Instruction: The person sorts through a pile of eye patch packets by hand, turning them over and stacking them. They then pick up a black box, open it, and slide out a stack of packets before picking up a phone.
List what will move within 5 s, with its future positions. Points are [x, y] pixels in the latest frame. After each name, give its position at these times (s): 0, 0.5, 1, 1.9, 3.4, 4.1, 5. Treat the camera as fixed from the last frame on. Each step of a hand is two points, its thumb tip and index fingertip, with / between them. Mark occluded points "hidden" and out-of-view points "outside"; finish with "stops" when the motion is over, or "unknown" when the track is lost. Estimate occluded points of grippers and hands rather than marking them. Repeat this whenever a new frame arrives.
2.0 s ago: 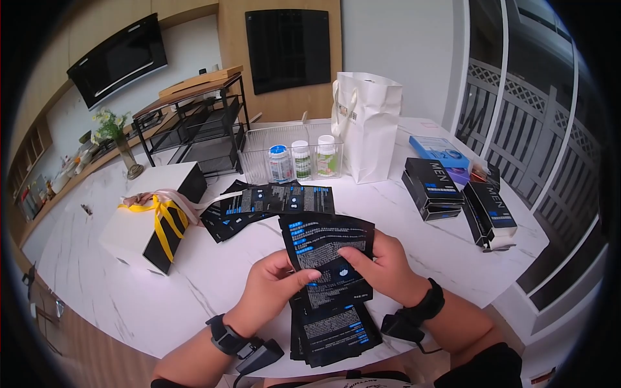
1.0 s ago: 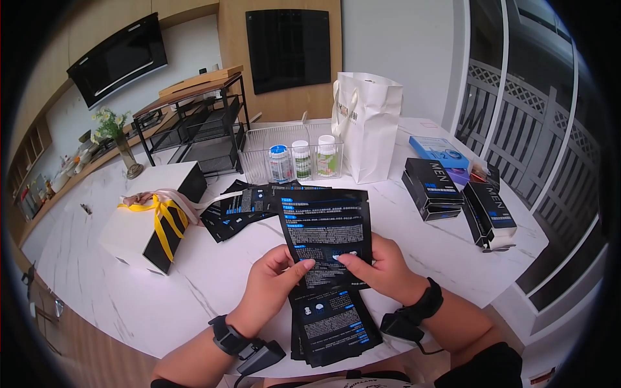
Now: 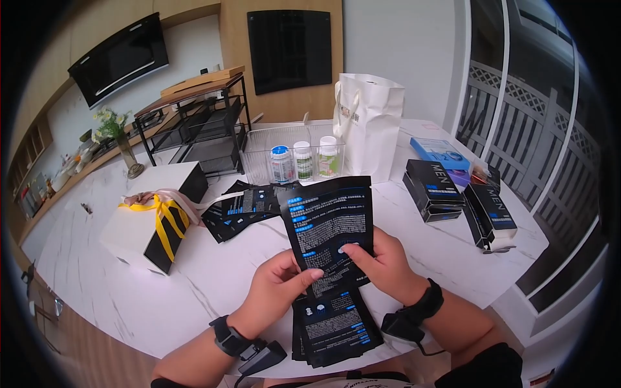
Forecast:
black MEN eye patch packet: [328, 238] [321, 214] [322, 223] [336, 205] [330, 291] stops
left hand: [318, 268]/[316, 264] [310, 259]/[309, 257] [309, 260]/[307, 256] [318, 266]/[317, 260] [294, 246]/[319, 251] [311, 261]/[315, 257] [310, 264]/[315, 258]
right hand: [346, 250]/[342, 235] [343, 256]/[337, 241] [341, 262]/[335, 250] [351, 242]/[344, 232] [346, 256]/[334, 246] [344, 245]/[340, 248] [345, 255]/[345, 258]

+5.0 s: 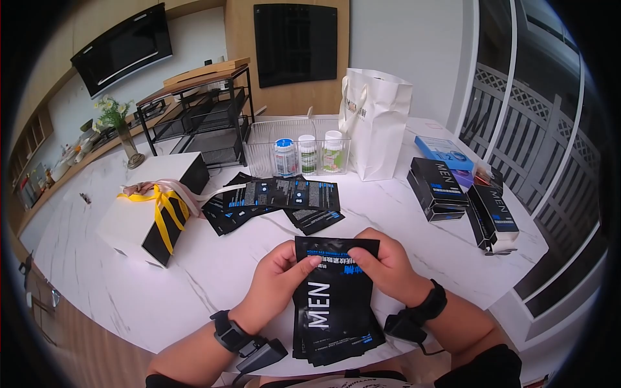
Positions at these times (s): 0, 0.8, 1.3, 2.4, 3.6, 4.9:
black MEN eye patch packet: [334, 288] [337, 286] [328, 264] [328, 235] [339, 225] [336, 210]
right hand: [351, 251]/[350, 254] [349, 245]/[349, 246] [344, 253]/[346, 250] [347, 253]/[338, 239] [358, 242]/[348, 231] [349, 249]/[341, 241]

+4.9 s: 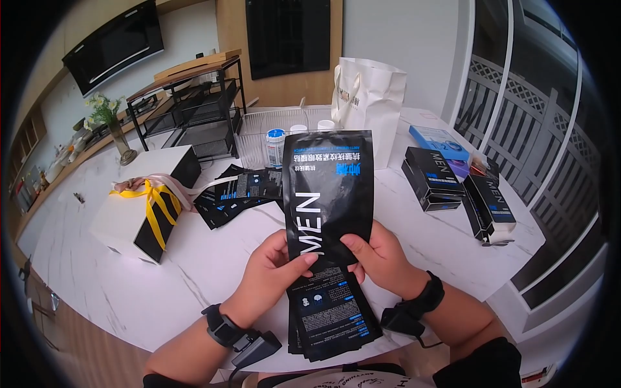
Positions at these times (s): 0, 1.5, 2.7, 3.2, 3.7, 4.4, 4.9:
black MEN eye patch packet: [329, 200] [342, 321] stops
black MEN eye patch packet: [264, 184] [264, 184] [280, 133] [347, 271] [341, 294] [341, 291] [337, 268]
left hand: [313, 255]/[313, 237] [263, 233]/[266, 214] [257, 166]/[251, 159] [309, 255]/[313, 244] [313, 262]/[318, 254] stops
right hand: [343, 241]/[335, 232] [335, 250]/[339, 237] [342, 237]/[339, 221] [342, 244]/[333, 231] [341, 252]/[340, 256] [340, 245]/[344, 252] [345, 242]/[337, 238]

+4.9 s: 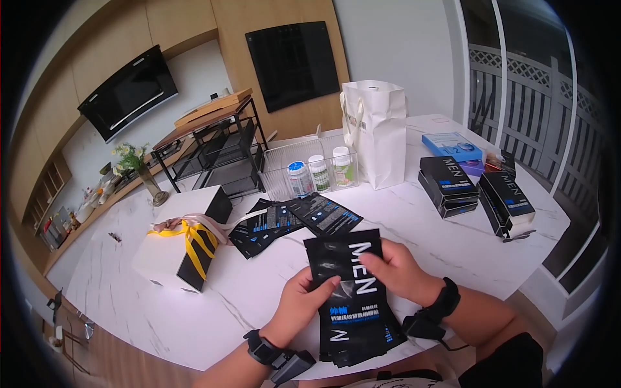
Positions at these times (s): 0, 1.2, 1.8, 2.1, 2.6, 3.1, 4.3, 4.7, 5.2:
black MEN eye patch packet: [349, 280] [349, 278] [331, 252] [333, 254] [331, 254] [350, 227] [340, 220] [357, 207] [347, 289]
left hand: [336, 280]/[339, 270] [337, 282]/[340, 274] [328, 278]/[329, 266] [328, 279]/[330, 269] [326, 276]/[329, 268] [338, 282]/[340, 271] [330, 290]/[329, 276] [299, 260]/[330, 262] [335, 279]/[340, 268]
right hand: [360, 258]/[354, 255] [357, 263]/[348, 260] [357, 260]/[349, 263] [357, 267]/[350, 264] [358, 269]/[350, 266] [369, 242]/[361, 240] [363, 262]/[357, 263] [374, 249]/[368, 239] [376, 238]/[369, 217]

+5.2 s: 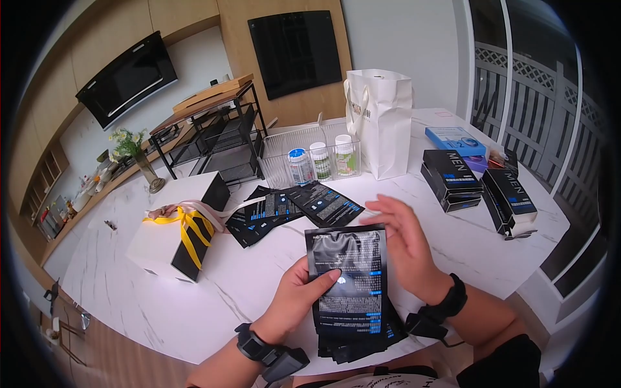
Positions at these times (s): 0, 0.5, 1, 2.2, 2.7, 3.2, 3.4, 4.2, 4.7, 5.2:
black MEN eye patch packet: [348, 282] [349, 293] [359, 295] [353, 280] [353, 281] [344, 261] [349, 257] [350, 258] [349, 263] [341, 239]
left hand: [337, 272]/[342, 260] [333, 268]/[337, 258] [340, 278]/[344, 270] [335, 272]/[340, 260] [336, 273]/[341, 261] [324, 264]/[327, 251] [334, 268]/[338, 258] stops
right hand: [382, 230]/[376, 207] [362, 252]/[363, 255] [365, 251]/[365, 254] [361, 254]/[355, 250] [360, 268]/[355, 260] [357, 260]/[350, 251] [360, 254]/[353, 244] [361, 257]/[356, 243] [361, 260]/[355, 246] [357, 260]/[351, 251]

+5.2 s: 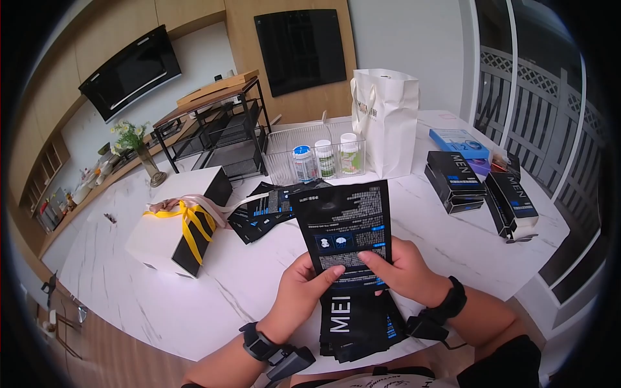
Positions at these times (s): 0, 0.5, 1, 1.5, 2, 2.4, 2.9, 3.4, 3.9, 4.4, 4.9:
black MEN eye patch packet: [357, 320] [357, 320] [357, 320] [357, 320] [357, 320] [357, 320] [357, 320] [370, 348] [369, 327] hidden hidden
black MEN eye patch packet: [347, 237] [350, 232] [362, 225] [361, 231] [346, 238] [357, 253] [369, 271] [370, 301] [364, 262] [356, 255] [357, 250]
stack of black eye patch packets: [362, 327] [362, 327] [362, 327] [362, 327] [362, 327] [362, 327] [362, 327] [364, 316] [361, 273] [356, 246] [355, 242]
left hand: [340, 268]/[342, 255] [343, 268]/[343, 255] [346, 277]/[343, 272] [344, 275]/[339, 265] [333, 264]/[334, 249] [335, 266]/[333, 258] [317, 251]/[311, 239] [345, 288]/[330, 280] [348, 262]/[345, 251] [342, 258]/[324, 233] [339, 240]/[309, 215]
right hand: [363, 258]/[356, 249] [367, 249]/[359, 241] [374, 241]/[371, 235] [372, 253]/[366, 242] [372, 246]/[365, 239] [367, 264]/[356, 259] [374, 257]/[369, 220] [369, 304]/[385, 280] [367, 266]/[366, 214] [367, 261]/[363, 219] [363, 257]/[369, 212]

